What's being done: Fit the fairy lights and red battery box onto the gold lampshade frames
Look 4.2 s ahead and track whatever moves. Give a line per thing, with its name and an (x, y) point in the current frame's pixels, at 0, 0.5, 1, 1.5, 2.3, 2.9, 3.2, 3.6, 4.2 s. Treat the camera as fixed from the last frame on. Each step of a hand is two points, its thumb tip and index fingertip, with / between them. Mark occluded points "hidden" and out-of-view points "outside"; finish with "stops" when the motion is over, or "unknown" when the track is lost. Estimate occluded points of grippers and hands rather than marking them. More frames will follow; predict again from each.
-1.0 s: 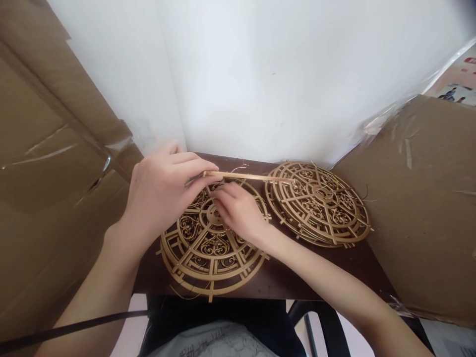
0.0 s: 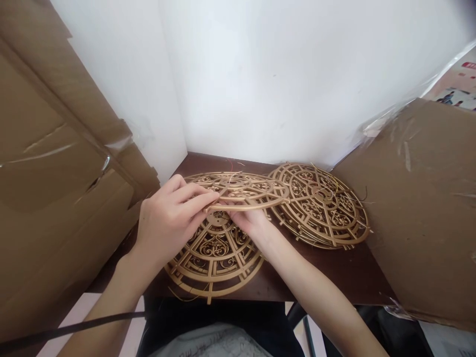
gold round lampshade frame with wires: (232, 186) (229, 187) (232, 175) (233, 168) (236, 178) (238, 173) stops
left hand: (210, 203)/(219, 196) (207, 203)/(217, 196) (208, 197)/(222, 190) (211, 189)/(224, 183) (217, 225)/(224, 206) (277, 212)/(277, 220) (270, 198)/(273, 203) (271, 197)/(272, 202) (242, 204)/(253, 200)
right hand: (230, 191)/(232, 185) (249, 213)/(248, 214) (321, 226)/(310, 238) (289, 204)/(281, 206) (281, 220)/(283, 216) (283, 203)/(284, 196) (270, 208)/(268, 202) (265, 207)/(265, 206) (285, 208)/(283, 209)

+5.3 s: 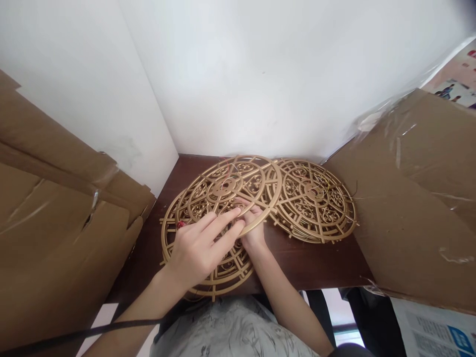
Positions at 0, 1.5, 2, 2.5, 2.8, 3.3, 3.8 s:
gold round lampshade frame with wires: (226, 185) (227, 191) (230, 192) (239, 188) (239, 186) (234, 181) (237, 189)
left hand: (230, 232)/(243, 225) (255, 255)/(258, 234) (224, 201)/(229, 193) (236, 202)/(245, 185) (232, 203)/(241, 183) (227, 204)/(230, 184) (230, 209)/(236, 189)

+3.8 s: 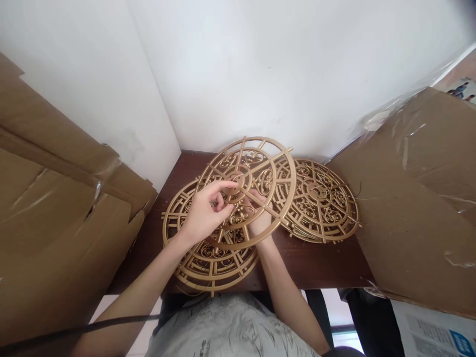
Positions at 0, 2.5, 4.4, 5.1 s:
gold round lampshade frame with wires: (239, 185) (248, 192) (240, 194) (239, 194)
left hand: (231, 205)/(237, 185) (239, 206)/(245, 196) (231, 202)/(238, 196) (233, 198)/(233, 205)

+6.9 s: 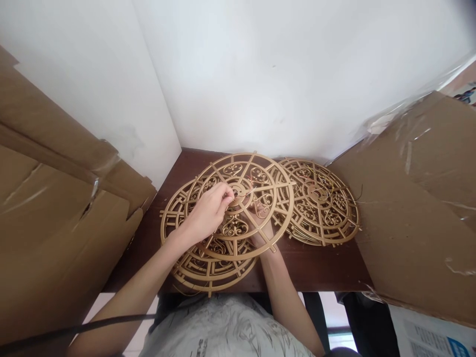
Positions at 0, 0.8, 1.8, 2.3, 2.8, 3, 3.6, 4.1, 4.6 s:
gold round lampshade frame with wires: (239, 194) (239, 195) (237, 199) (237, 200) (237, 199) (236, 198) (235, 202) (228, 212) (228, 212)
left hand: (230, 197)/(232, 203) (229, 198)/(231, 205) (230, 201)/(232, 207) (231, 200)/(232, 207) (235, 210)/(238, 207) (238, 208)/(239, 210) (229, 201)/(230, 209) (217, 199)/(219, 206) (224, 209)/(225, 205)

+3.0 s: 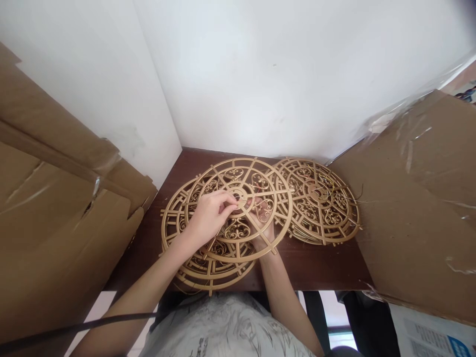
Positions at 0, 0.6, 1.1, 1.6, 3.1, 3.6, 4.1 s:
gold round lampshade frame with wires: (237, 197) (236, 201) (229, 211) stops
small red screwdriver: hidden hidden hidden hidden (176, 226) (232, 201) (241, 213)
left hand: (238, 207)/(239, 209) (230, 200)/(231, 208) (218, 198)/(219, 205) (224, 207)/(225, 204) (188, 182)/(189, 176) (187, 194)/(183, 185) (183, 202)/(176, 186)
right hand: (242, 210)/(250, 200) (246, 214)/(250, 204) (278, 250)/(272, 247) (229, 216)/(222, 219) (262, 210)/(257, 201) (230, 207)/(228, 208) (238, 216)/(239, 199)

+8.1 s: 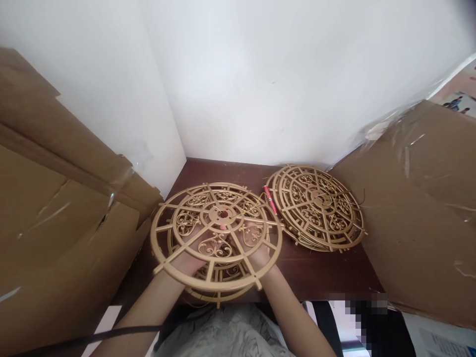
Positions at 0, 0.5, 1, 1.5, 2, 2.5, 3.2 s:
gold round lampshade frame with wires: hidden hidden (231, 211) (224, 201) (227, 193) (241, 137) (240, 201)

